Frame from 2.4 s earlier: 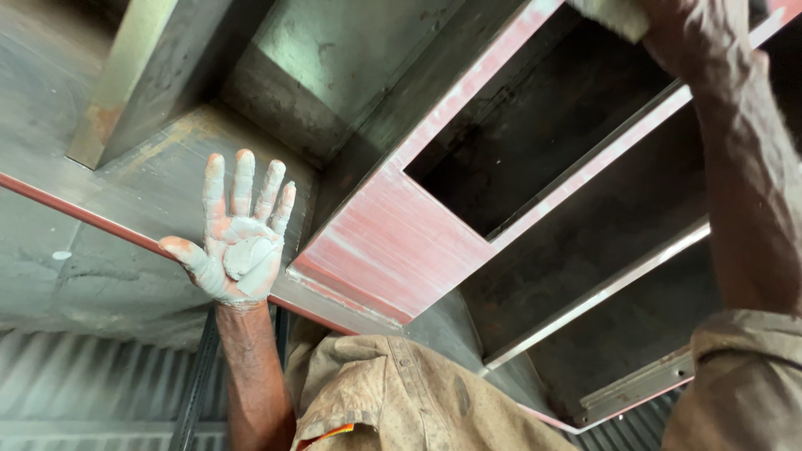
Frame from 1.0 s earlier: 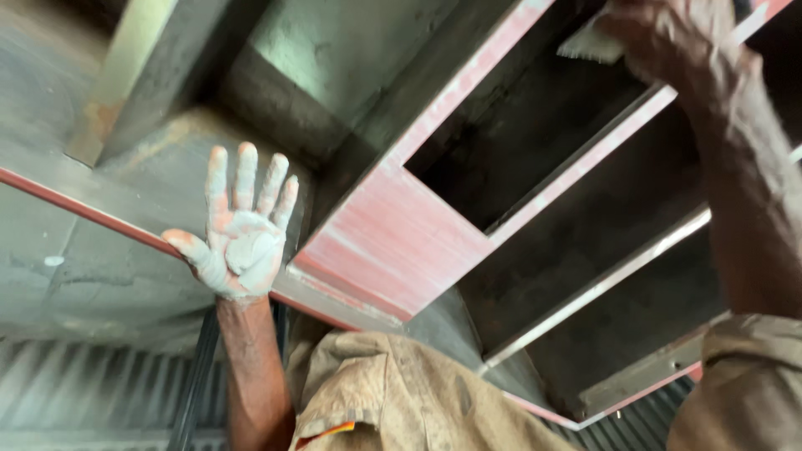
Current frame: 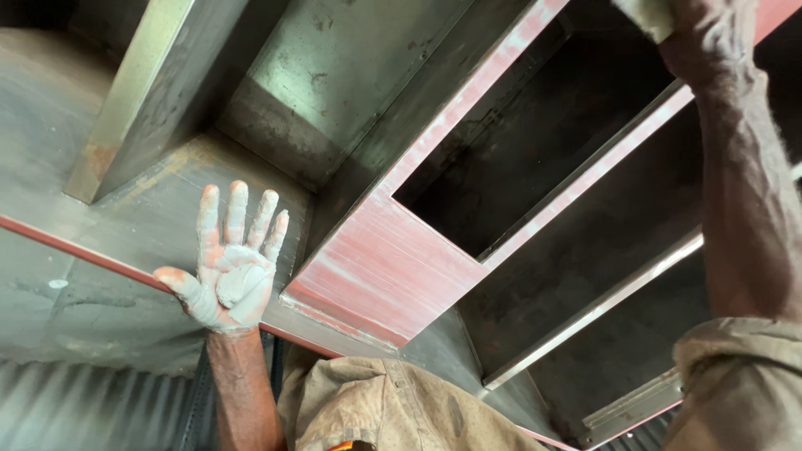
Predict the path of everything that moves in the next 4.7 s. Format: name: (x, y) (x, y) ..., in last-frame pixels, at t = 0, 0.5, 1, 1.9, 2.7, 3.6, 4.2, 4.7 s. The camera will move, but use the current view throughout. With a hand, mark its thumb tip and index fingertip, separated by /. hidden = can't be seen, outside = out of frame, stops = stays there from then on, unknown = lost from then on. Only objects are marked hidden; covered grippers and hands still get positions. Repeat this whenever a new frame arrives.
flat metal putty scraper: (647, 15) (625, 8) (627, 20) (618, 22) outside outside outside outside
right hand: (636, 34)/(632, 6) (635, 28)/(630, 0) (633, 27)/outside (635, 36)/(627, 10) (670, 14)/outside outside outside outside

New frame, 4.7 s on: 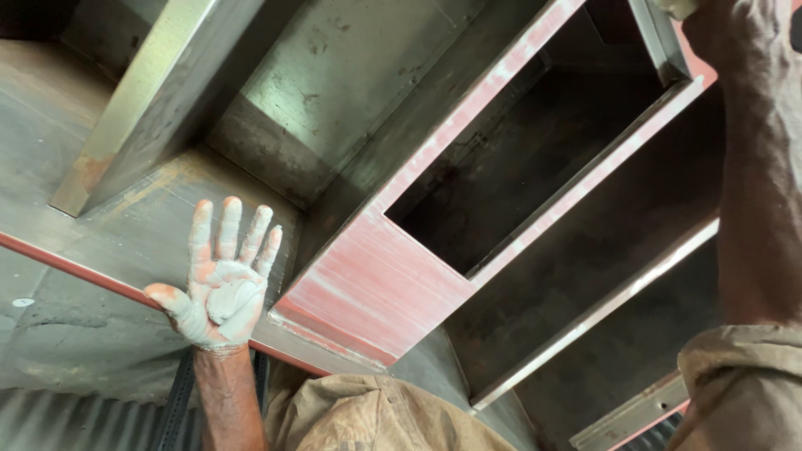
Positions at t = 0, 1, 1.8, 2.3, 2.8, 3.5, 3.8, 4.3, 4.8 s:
flat metal putty scraper: (677, 6) (647, 1) (593, 25) hidden hidden (418, 284) (446, 331) (427, 359) outside
lump of pale grey putty: (231, 299) (231, 301) (232, 302) (234, 300) (233, 301) (329, 266) (323, 350) outside hidden
left hand: (143, 297)/(206, 203) (142, 297)/(206, 203) (143, 300)/(205, 205) (147, 297)/(209, 202) (146, 295)/(206, 203) (262, 214)/(329, 174) (208, 316)/(339, 222) outside/(466, 367) outside/(337, 432)

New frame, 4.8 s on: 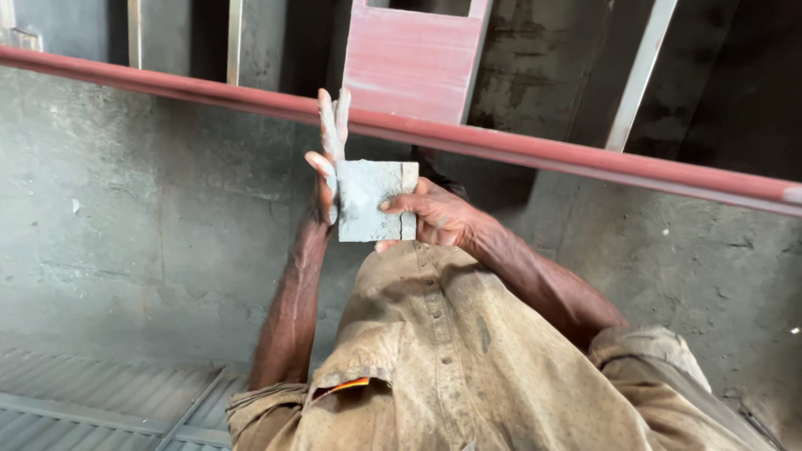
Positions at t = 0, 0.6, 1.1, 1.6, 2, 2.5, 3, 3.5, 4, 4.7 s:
flat metal putty scraper: (376, 200) (361, 203) (385, 206) (412, 259) (475, 259) (604, 276) (706, 338) outside outside outside
lump of pale grey putty: hidden hidden (318, 171) (340, 195) (436, 261) (580, 292) (699, 317) outside outside outside
left hand: (304, 158)/(329, 99) (287, 166)/(342, 121) (227, 157)/(274, 86) (276, 150)/(341, 113) (402, 190)/(482, 181) (617, 246)/(648, 224) (769, 275)/(788, 259) outside outside outside
right hand: (391, 197)/(372, 182) (387, 221)/(369, 187) (400, 248)/(374, 212) (431, 264)/(410, 237) (484, 273)/(473, 261) (596, 296)/(600, 279) (701, 347)/(698, 335) outside outside outside

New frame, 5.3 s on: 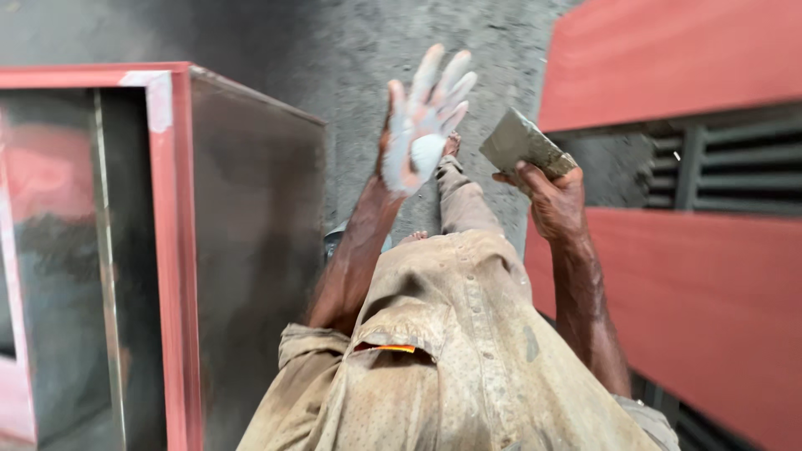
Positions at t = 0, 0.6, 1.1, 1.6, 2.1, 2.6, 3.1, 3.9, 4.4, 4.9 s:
flat metal putty scraper: (524, 147) outside outside outside outside outside outside outside stops
lump of pale grey putty: (426, 153) outside outside outside outside (40, 116) (71, 145) (70, 146) (72, 147) (78, 144)
left hand: (386, 85)/(436, 48) outside outside outside outside outside/(0, 169) (41, 199)/(60, 198) (70, 204)/(97, 194) (73, 205)/(100, 194) (80, 202)/(106, 192)
right hand: (531, 154)/(524, 137) outside outside outside outside outside outside outside outside outside

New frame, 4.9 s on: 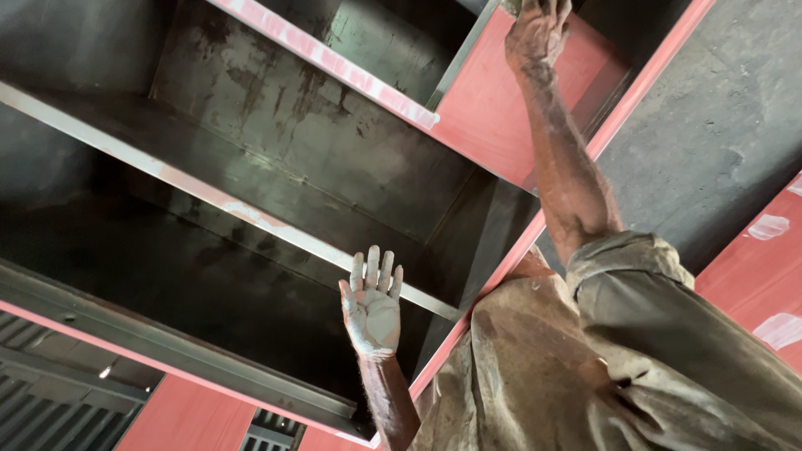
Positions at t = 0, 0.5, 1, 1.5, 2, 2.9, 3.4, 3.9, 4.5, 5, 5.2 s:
flat metal putty scraper: (514, 6) (494, 34) (455, 93) (419, 141) (423, 288) hidden hidden hidden (478, 103) (444, 129) (420, 144)
lump of pale grey putty: (381, 321) (377, 327) (367, 356) (364, 348) (388, 268) (382, 312) (382, 304) (381, 309) (368, 334) (364, 353) (361, 323)
left hand: (337, 285)/(359, 253) (333, 293)/(356, 258) (324, 329)/(344, 290) (323, 326)/(332, 279) (321, 245)/(368, 176) (351, 268)/(370, 243) (353, 263)/(372, 238) (350, 269)/(371, 244) (335, 300)/(356, 267) (329, 326)/(347, 289) (324, 299)/(340, 262)
right hand: (530, 8)/outside (496, 51)/(494, 25) (452, 107)/(450, 75) (436, 170)/(428, 146) (455, 286)/(435, 276) unknown

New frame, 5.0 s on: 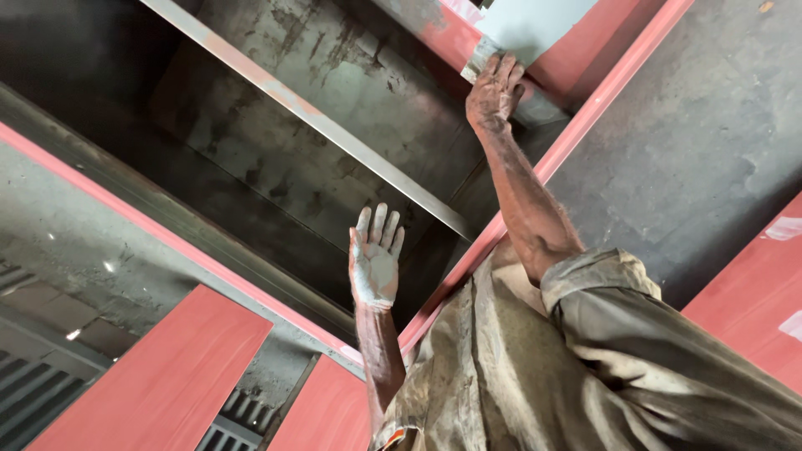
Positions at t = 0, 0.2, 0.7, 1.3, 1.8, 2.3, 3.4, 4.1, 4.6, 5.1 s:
flat metal putty scraper: (484, 60) (461, 66) (438, 194) (599, 14) outside outside outside outside (530, 146) outside
lump of pale grey putty: (380, 273) (381, 240) (420, 165) (419, 170) (434, 186) (432, 199) (437, 196) (454, 162) (415, 165) (422, 196)
left hand: (349, 231)/(369, 208) (348, 199)/(367, 175) (358, 153)/(391, 114) (351, 143)/(378, 104) (378, 151)/(399, 125) (379, 168)/(398, 143) (383, 164)/(403, 142) (400, 129)/(423, 102) (346, 141)/(382, 90) (367, 166)/(396, 128)
right hand: (483, 83)/(499, 47) (468, 97)/(467, 65) (448, 189)/(431, 162) (592, 35)/(583, 15) outside outside outside outside (551, 143)/(535, 118) outside

